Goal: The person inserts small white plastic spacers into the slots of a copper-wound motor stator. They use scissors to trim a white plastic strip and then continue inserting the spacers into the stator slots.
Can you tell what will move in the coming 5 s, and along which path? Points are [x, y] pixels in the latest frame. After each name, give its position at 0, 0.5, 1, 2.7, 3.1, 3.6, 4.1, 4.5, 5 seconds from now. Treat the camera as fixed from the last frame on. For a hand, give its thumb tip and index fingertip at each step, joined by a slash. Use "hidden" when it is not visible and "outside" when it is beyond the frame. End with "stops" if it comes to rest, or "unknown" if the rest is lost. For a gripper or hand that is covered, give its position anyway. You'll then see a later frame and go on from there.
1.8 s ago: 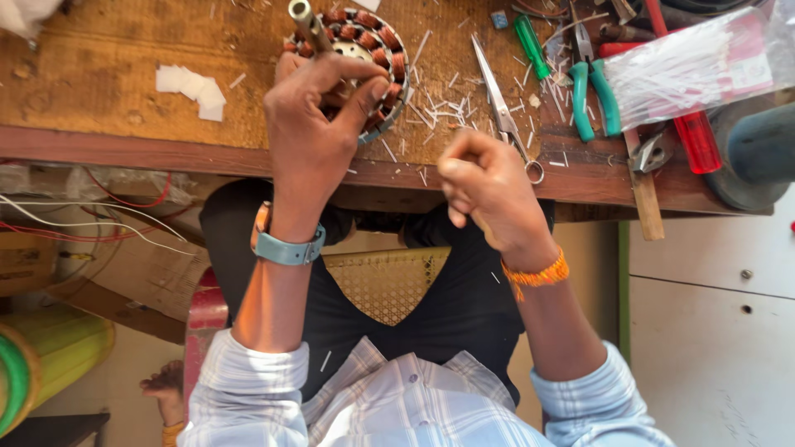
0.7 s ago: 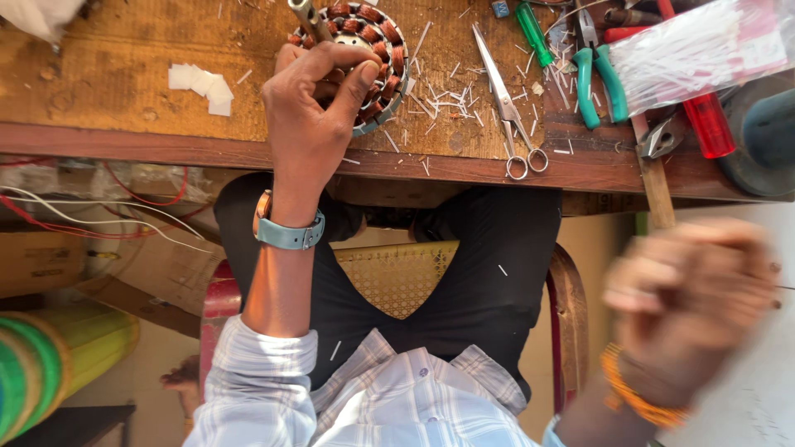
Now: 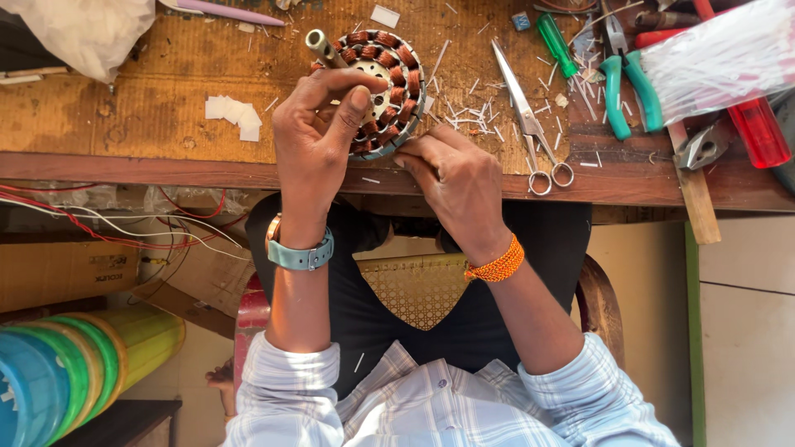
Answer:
copper-wound motor stator: [364, 94] [365, 93] [363, 92] [360, 116] [360, 116] [370, 122] [368, 118] [367, 109] [367, 108]
left hand: [368, 91]/[373, 83] [395, 157]/[378, 118] [381, 132]/[376, 127] unknown
right hand: [398, 158]/[403, 149] [398, 158]/[403, 153] [387, 165]/[393, 158] [264, 25]/[278, 31] [434, 98]/[428, 100] [532, 163]/[511, 172] [509, 127]/[520, 121] [468, 132]/[476, 120] [460, 142]/[467, 130]

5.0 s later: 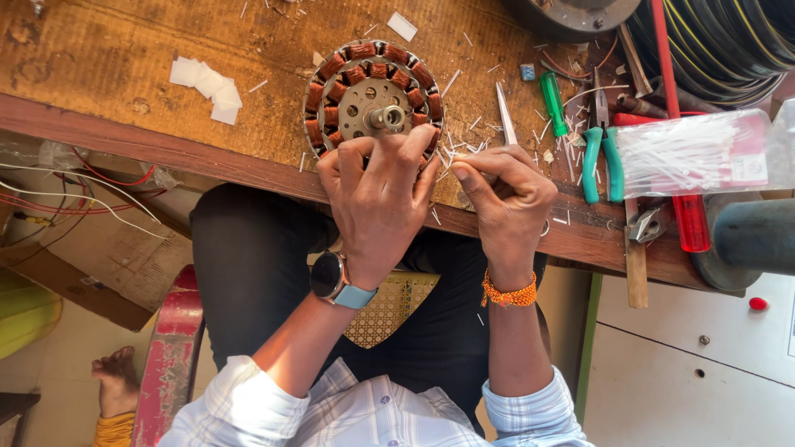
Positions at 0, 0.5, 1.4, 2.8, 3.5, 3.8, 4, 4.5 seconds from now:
left hand: [438, 155]/[425, 123] [435, 159]/[418, 135] [434, 157]/[428, 148] [430, 163]/[439, 112] [418, 128]/[409, 118] [414, 127]/[411, 116] [413, 128]/[412, 116] [402, 155]/[412, 117]
right hand: [454, 166]/[463, 155] [451, 167]/[463, 155] [468, 161]/[487, 134] [468, 227]/[473, 202] [522, 139]/[508, 137] [506, 104]/[495, 107] [510, 101]/[504, 105] [518, 90]/[511, 93]

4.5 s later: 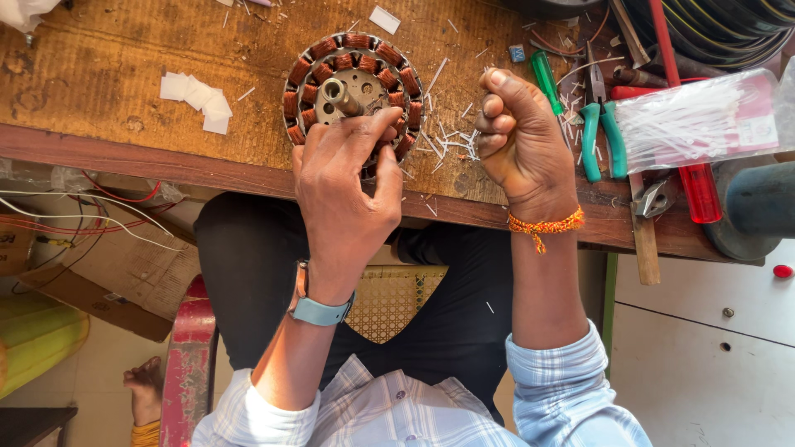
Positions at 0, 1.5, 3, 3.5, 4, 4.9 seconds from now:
left hand: [388, 152]/[393, 113] [382, 163]/[401, 116] [422, 141]/[401, 101] [418, 133]/[396, 93] [421, 124]/[409, 106] [412, 138]/[414, 123]
right hand: [502, 77]/[495, 80] [479, 93]/[477, 93] [476, 94]/[472, 96] [476, 97]/[471, 99] [476, 97]/[472, 98] [540, 130]/[533, 113]

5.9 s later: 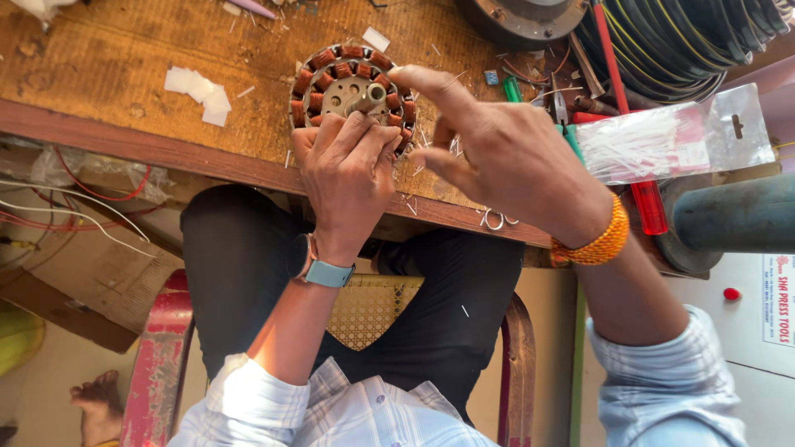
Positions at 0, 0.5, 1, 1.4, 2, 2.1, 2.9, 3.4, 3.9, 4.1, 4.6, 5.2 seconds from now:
left hand: [393, 138]/[394, 131] [394, 145]/[396, 137] [391, 148]/[395, 139] [393, 147]/[390, 142] [390, 146]/[387, 134] [398, 152]/[394, 134] [470, 202]/[468, 197] [377, 140]/[371, 151] [387, 160]/[390, 113] [409, 160]/[392, 114] [402, 137]/[393, 126] [402, 147]/[393, 141]
right hand: [417, 162]/[404, 66] [436, 232]/[409, 201] [452, 197]/[461, 215] [536, 208]/[521, 206] [546, 190]/[522, 191] [522, 189]/[507, 188] [469, 209]/[484, 204] [508, 185]/[506, 178] [559, 225]/[541, 213] [554, 227]/[535, 224] [530, 218]/[520, 210] [479, 149]/[470, 155]

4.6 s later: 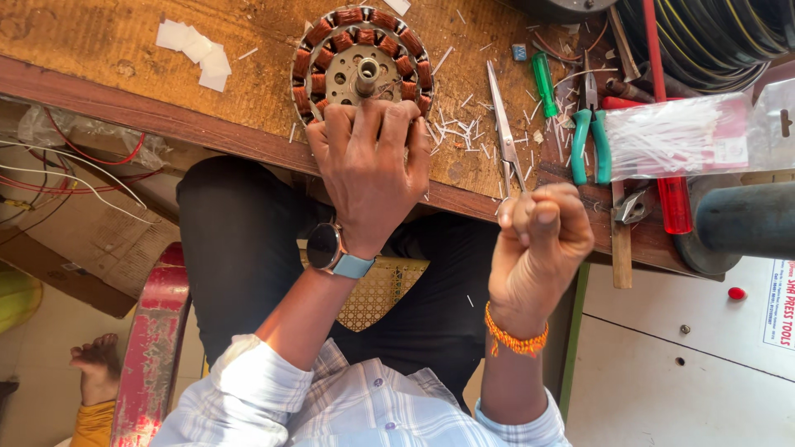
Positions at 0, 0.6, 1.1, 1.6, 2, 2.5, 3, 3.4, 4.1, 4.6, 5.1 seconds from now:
left hand: [417, 117]/[409, 104] [416, 128]/[408, 121] [422, 139]/[407, 90] [417, 140]/[408, 90] [417, 134]/[413, 109] [419, 133]/[410, 116] [413, 131]/[411, 110] [455, 148]/[467, 126] [414, 145]/[418, 125] [420, 143]/[432, 66] [414, 134]/[421, 92]
right hand: [553, 215]/[541, 205] [502, 135]/[491, 141] [468, 116]/[460, 126] [445, 120]/[443, 129] [432, 122]/[433, 127] [445, 117]/[442, 112] [437, 121]/[442, 133] [437, 144]/[444, 131] [458, 159]/[459, 150] [471, 131]/[469, 136] [461, 126]/[461, 128]

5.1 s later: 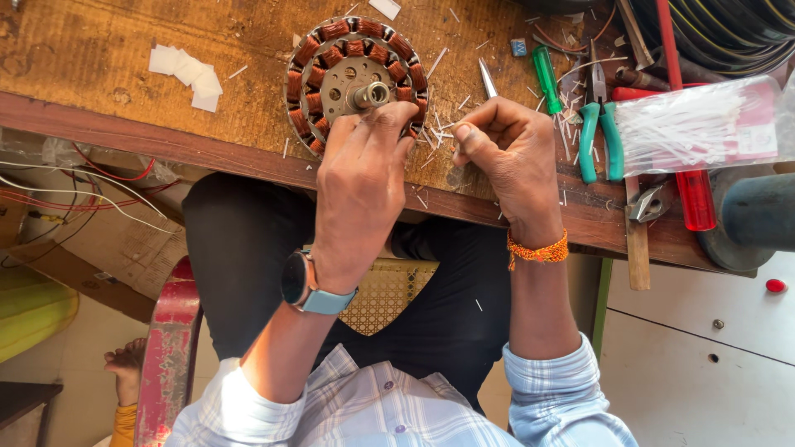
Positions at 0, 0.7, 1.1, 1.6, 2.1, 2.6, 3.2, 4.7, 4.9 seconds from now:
left hand: [408, 141]/[411, 100] [413, 156]/[417, 124] [406, 162]/[413, 127] [397, 164]/[412, 123] [400, 161]/[414, 119] [419, 138]/[415, 112] [419, 137]/[423, 113] [409, 151]/[421, 126] [413, 150]/[420, 127]
right hand: [460, 128]/[459, 130] [446, 127]/[447, 131] [437, 128]/[439, 131] [432, 124]/[426, 111] [430, 126]/[427, 132] [434, 127]/[434, 132] [438, 128]/[433, 135] [464, 240]/[444, 204] [487, 138]/[484, 81]

